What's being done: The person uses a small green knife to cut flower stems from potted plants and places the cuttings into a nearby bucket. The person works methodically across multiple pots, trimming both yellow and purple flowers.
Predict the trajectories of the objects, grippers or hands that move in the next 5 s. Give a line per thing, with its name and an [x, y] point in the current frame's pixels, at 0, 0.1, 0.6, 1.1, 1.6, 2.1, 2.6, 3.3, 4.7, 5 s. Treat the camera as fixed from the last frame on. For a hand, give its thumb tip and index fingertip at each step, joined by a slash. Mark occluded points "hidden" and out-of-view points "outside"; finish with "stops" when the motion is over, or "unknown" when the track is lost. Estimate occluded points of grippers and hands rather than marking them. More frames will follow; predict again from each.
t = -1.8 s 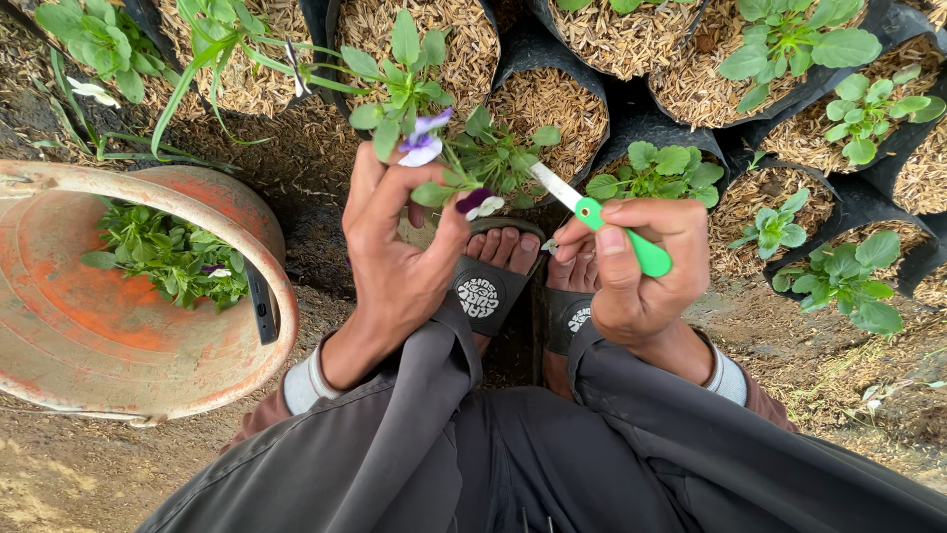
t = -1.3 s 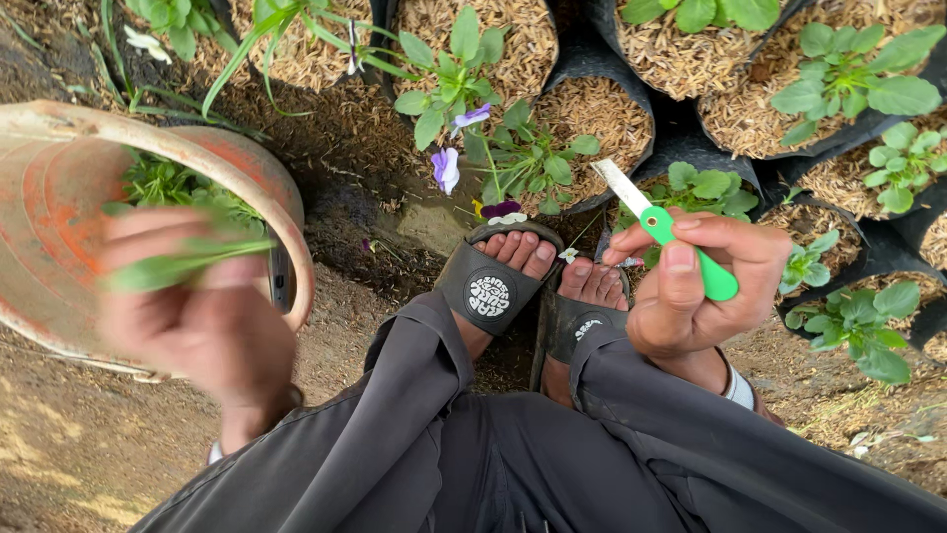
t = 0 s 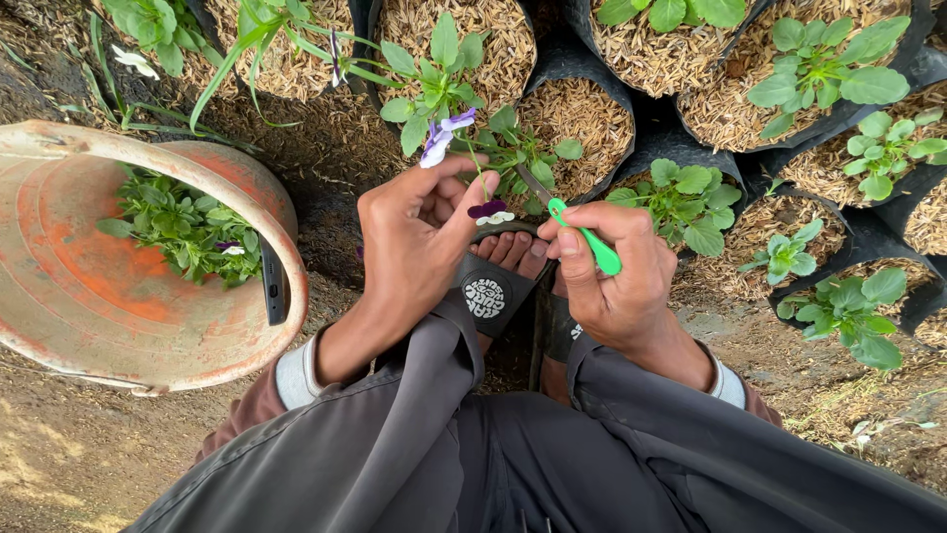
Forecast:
small green knife: [568, 222] [568, 220] [571, 219] [578, 219] [568, 218] [583, 232] [582, 217] [579, 214] [620, 230] [635, 230]
light purple pansy with stem: [447, 136] [452, 134] [454, 137] [451, 146] [453, 152] [432, 166] [455, 122] [457, 130] [601, 133] [601, 133]
left hand: [490, 181]/[481, 165] [491, 178]/[488, 165] [489, 180]/[486, 175] [490, 184]/[487, 177] [493, 189]/[487, 179] [451, 208]/[451, 203] [505, 174]/[488, 145] [506, 160]/[496, 160] [449, 221]/[424, 198] [510, 216]/[518, 182]
right hand: [568, 229]/[578, 213] [569, 226]/[579, 212] [572, 225]/[582, 211] [578, 223]/[591, 210] [565, 223]/[576, 209] [587, 234]/[595, 225] [583, 224]/[596, 210] [580, 222]/[592, 206] [635, 240]/[645, 223] [651, 237]/[659, 229]

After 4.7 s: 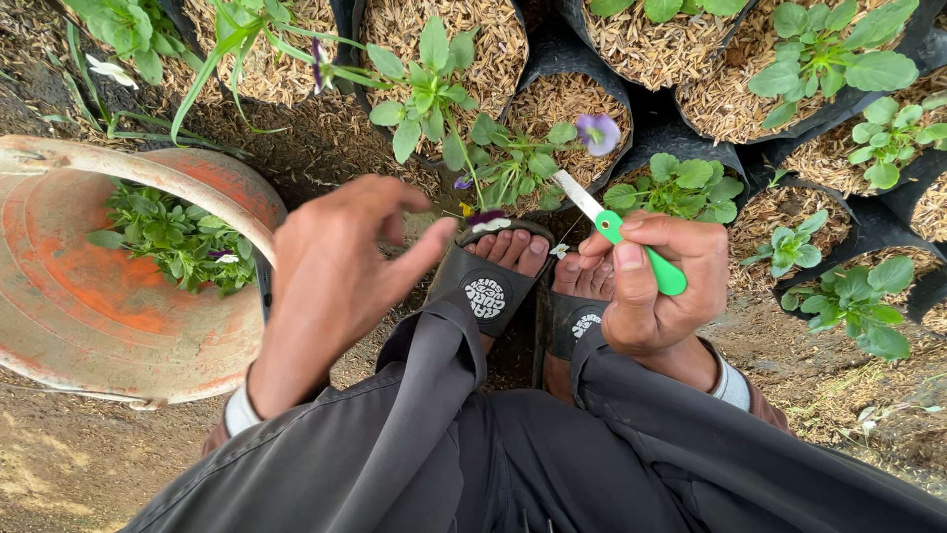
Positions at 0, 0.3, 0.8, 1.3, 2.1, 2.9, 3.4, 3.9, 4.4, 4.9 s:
small green knife: [618, 232] [634, 232] [658, 228] [657, 226] [679, 220] [677, 217] [655, 263] [587, 274] [546, 269] [545, 258]
light purple pansy with stem: [596, 133] [596, 133] [596, 149] [576, 130] [517, 207] [573, 285] [579, 215] [583, 225] [605, 278] [600, 296]
left hand: [442, 227]/[416, 204] [504, 221]/[511, 186] [533, 185]/[532, 155] [511, 172]/[505, 157] [436, 235]/[438, 244] [488, 288]/[482, 289] [499, 259]/[515, 257] [517, 268]/[532, 265] [522, 268]/[542, 264] [523, 266]/[531, 270]
right hand: [635, 242]/[644, 224] [651, 239]/[659, 230] [678, 244]/[692, 226] [678, 240]/[691, 223] [704, 240]/[719, 221] [695, 237]/[708, 207] [651, 282]/[666, 235] [575, 285]/[553, 260] [546, 279]/[534, 242] [550, 270]/[545, 232]

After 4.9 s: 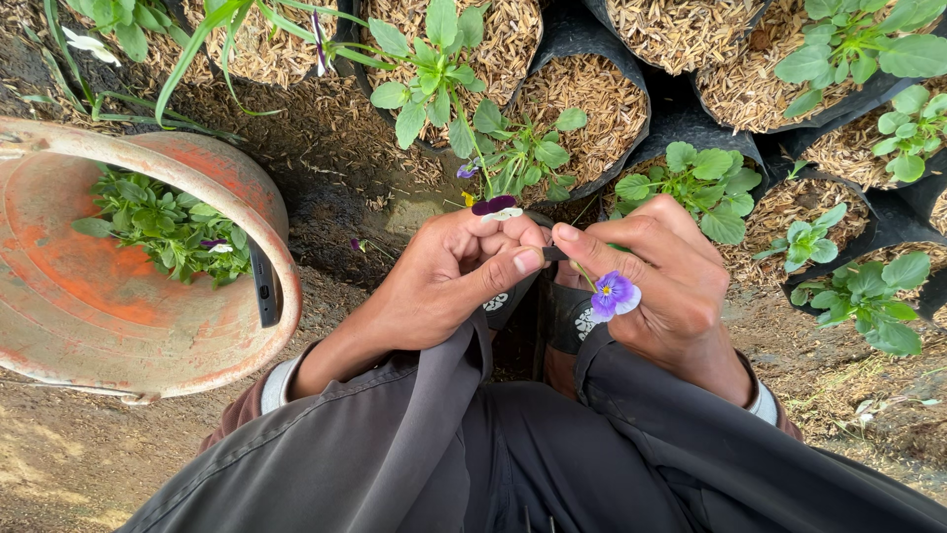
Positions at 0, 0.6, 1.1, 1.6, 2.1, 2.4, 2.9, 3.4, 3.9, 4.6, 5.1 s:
small green knife: [556, 253] [606, 263] [581, 273] [583, 273] [571, 280] [571, 278] [601, 264] [577, 277] [583, 272] [576, 280] [574, 279]
light purple pansy with stem: [613, 295] [588, 309] hidden hidden hidden hidden hidden hidden hidden hidden hidden
right hand: [560, 265]/[558, 227] [578, 273]/[602, 200] [548, 286]/[556, 213] [552, 287]/[559, 218] [542, 292]/[551, 225] [543, 289]/[553, 225] [565, 274]/[585, 201] [548, 287]/[562, 216] [554, 282]/[570, 211] [548, 294]/[555, 232] [545, 292]/[555, 228]

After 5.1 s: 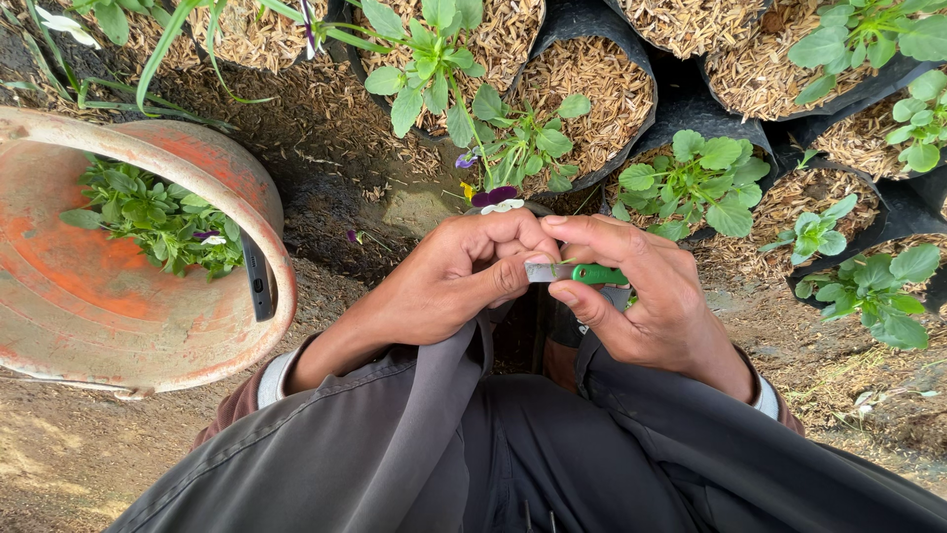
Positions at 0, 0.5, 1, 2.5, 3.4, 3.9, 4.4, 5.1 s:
small green knife: [580, 272] [611, 256] [585, 273] [622, 269] [603, 272] [581, 276] [586, 273] [698, 233]
left hand: [535, 267]/[546, 277] [539, 262]/[550, 271] [533, 266]/[544, 273] [541, 261]/[547, 282] [534, 262]/[545, 272] [536, 271]/[546, 276] [537, 270]/[548, 279] [497, 309]/[498, 284]
right hand: [549, 286]/[560, 219] [576, 260]/[597, 197] [553, 284]/[562, 213] [569, 266]/[576, 247] [569, 293]/[571, 240] [561, 288]/[562, 241] [569, 282]/[569, 235] [693, 243]/[711, 219]

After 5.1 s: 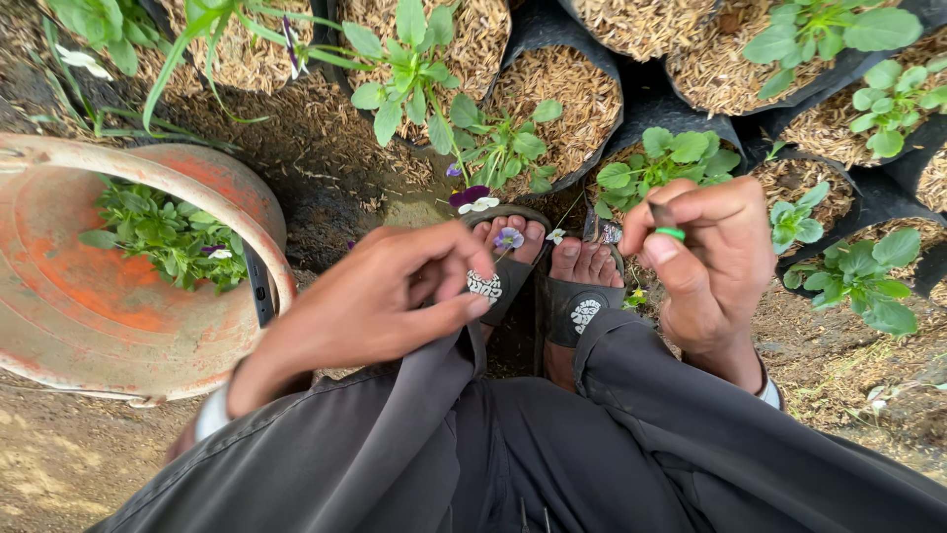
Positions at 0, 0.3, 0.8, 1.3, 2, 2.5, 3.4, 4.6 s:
small green knife: [667, 228] [761, 177] outside outside outside outside outside outside
left hand: [480, 308]/[480, 285] [425, 314]/[419, 260] unknown
right hand: [663, 237]/[679, 214] [761, 195]/[763, 166] outside outside outside outside outside outside

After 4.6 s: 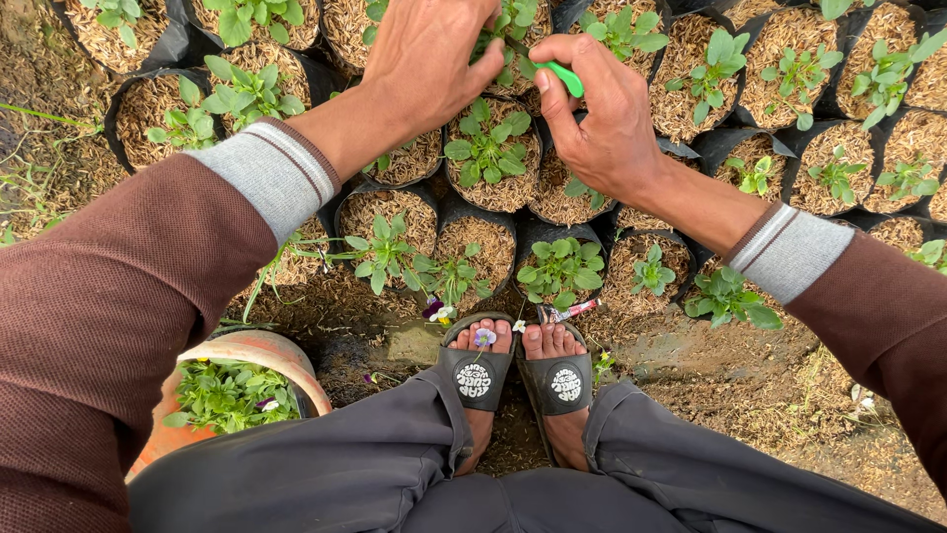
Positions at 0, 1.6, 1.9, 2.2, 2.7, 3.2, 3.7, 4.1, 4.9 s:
small green knife: [545, 70] [548, 83] [611, 73] [680, 86] [675, 104] [670, 114] [658, 128] [668, 111] [662, 122]
green leafy sprig: hidden hidden hidden [578, 67] [607, 100] [601, 95] [604, 119] [597, 113] [581, 123]
right hand: [539, 73]/[541, 56] [551, 89]/[556, 82] [620, 85]/[641, 69] [647, 99]/[655, 71] [630, 110]/[636, 102] [626, 110]/[635, 106] [614, 125]/[634, 126] [624, 111]/[634, 114] [615, 134]/[615, 126]

